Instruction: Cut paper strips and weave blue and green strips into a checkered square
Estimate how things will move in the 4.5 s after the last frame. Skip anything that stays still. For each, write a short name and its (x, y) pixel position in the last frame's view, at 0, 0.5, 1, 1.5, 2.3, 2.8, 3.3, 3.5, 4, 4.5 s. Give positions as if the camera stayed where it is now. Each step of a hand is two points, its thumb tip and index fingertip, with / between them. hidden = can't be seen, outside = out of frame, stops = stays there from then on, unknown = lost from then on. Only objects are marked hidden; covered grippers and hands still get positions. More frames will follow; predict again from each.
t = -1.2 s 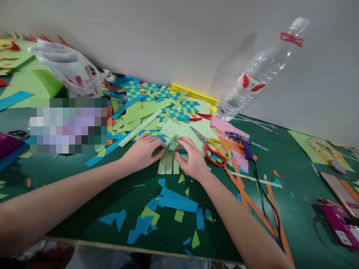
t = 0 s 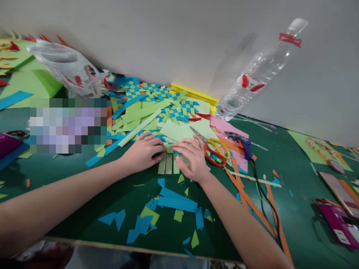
left hand: (165, 153)/(165, 154) (162, 148)/(165, 144) (160, 152)/(168, 144) (164, 153)/(168, 144) (165, 154)/(167, 145) (165, 160)/(168, 145) (165, 156)/(168, 144) (164, 154)/(168, 145) (165, 156)/(168, 145) (165, 155)/(160, 151)
right hand: (177, 157)/(171, 151) (184, 147)/(181, 142) (179, 151)/(175, 145) (177, 151)/(175, 146) (179, 151)/(176, 146) (179, 152)/(176, 146) (178, 152)/(176, 146) (179, 152)/(176, 146) (179, 151)/(177, 146) (177, 152)/(177, 145)

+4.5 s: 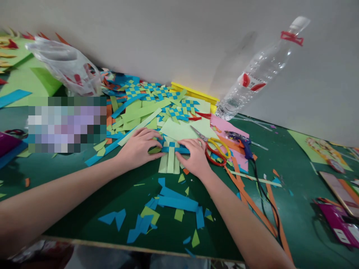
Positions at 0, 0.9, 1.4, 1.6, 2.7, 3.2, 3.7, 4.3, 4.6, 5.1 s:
long creased blue paper strip: (178, 202) (178, 202) (178, 202) (178, 202) (178, 202) (179, 192) (179, 186) (168, 137) (170, 140) (171, 142)
left hand: (165, 154)/(160, 150) (164, 153)/(161, 151) (164, 147)/(168, 141) (165, 150)/(171, 144) (169, 166)/(174, 162) (168, 194)/(172, 187) (169, 181)/(171, 185) (162, 143)/(156, 151) (165, 150)/(161, 156) (167, 151)/(163, 158)
right hand: (177, 152)/(177, 145) (179, 152)/(176, 146) (179, 151)/(177, 145) (179, 150)/(177, 145) (182, 148)/(179, 145) (182, 148)/(179, 145) (182, 148)/(179, 145) (187, 146)/(184, 141) (182, 148)/(178, 142) (179, 148)/(174, 143)

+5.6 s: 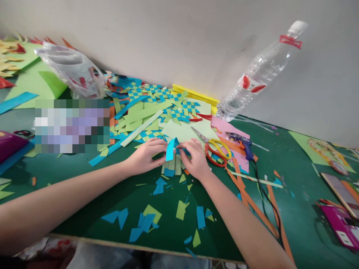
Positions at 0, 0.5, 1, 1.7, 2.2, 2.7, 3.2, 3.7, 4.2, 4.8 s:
long creased blue paper strip: (171, 147) (174, 152) (173, 154) (170, 141) (156, 126) (154, 124) (152, 122) (162, 130) (165, 140) (165, 147)
left hand: (168, 156)/(171, 157) (168, 153)/(167, 146) (165, 149)/(174, 147) (164, 144)/(162, 138) (155, 130)/(150, 127) (153, 130)/(148, 127) (152, 128)/(146, 125) (158, 136)/(154, 130) (160, 142)/(161, 137) (162, 149)/(166, 145)
right hand: (182, 150)/(177, 150) (181, 153)/(175, 149) (181, 153)/(173, 151) (178, 153)/(178, 140) (181, 148)/(181, 143) (179, 151)/(175, 145) (180, 152)/(175, 143) (181, 152)/(174, 145) (184, 150)/(176, 143) (188, 147)/(181, 140)

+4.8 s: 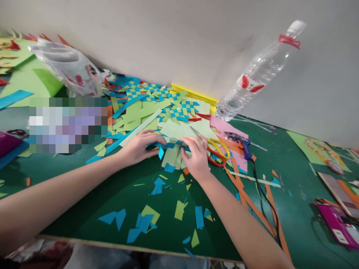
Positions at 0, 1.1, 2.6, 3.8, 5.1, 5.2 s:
left hand: (160, 149)/(165, 145) (161, 151)/(164, 147) (163, 154)/(164, 149) (163, 155)/(162, 151) (166, 164)/(163, 154) (166, 162)/(164, 152)
right hand: (186, 147)/(179, 140) (186, 147)/(180, 140) (171, 157)/(172, 149) (165, 168)/(167, 157) (176, 157)/(168, 160) (177, 157)/(168, 159)

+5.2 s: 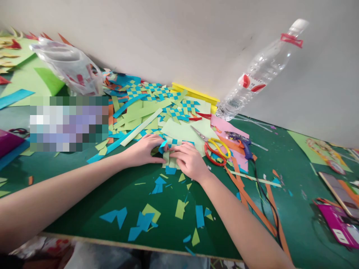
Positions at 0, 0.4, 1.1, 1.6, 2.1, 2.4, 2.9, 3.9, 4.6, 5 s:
long creased blue paper strip: (163, 146) (172, 143) (174, 145) (175, 153) (176, 153) (176, 153) (175, 153) stops
left hand: (167, 161)/(164, 152) (167, 157)/(167, 145) (163, 144)/(161, 148) (165, 152)/(162, 156) (163, 150)/(168, 149) (166, 157)/(169, 159) (166, 157)/(171, 157) (165, 155)/(177, 150) (166, 156)/(172, 152) (166, 156)/(172, 152)
right hand: (177, 156)/(168, 158) (177, 156)/(167, 154) (178, 155)/(169, 150) (181, 154)/(169, 141) (182, 155)/(172, 137) (182, 155)/(173, 138) (173, 153)/(178, 154) (179, 155)/(172, 154) (178, 158)/(178, 154) (175, 163)/(175, 152)

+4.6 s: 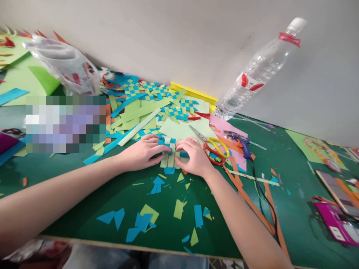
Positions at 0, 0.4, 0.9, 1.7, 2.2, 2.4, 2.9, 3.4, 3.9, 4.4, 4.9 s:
left hand: (164, 156)/(170, 152) (164, 156)/(170, 152) (164, 155)/(170, 151) (164, 156)/(170, 151) (163, 156)/(170, 151) (163, 156)/(170, 151) (163, 155)/(170, 152) (163, 154)/(176, 143) (163, 156)/(169, 156) (163, 153)/(171, 152) (160, 146)/(165, 143)
right hand: (176, 158)/(176, 153) (173, 163)/(173, 151) (174, 163)/(174, 151) (174, 157)/(177, 154) (175, 156)/(178, 149) (174, 157)/(184, 154) (178, 153)/(177, 154) (183, 149)/(176, 144) (188, 150)/(184, 130) (184, 148)/(180, 136) (179, 153)/(175, 142)

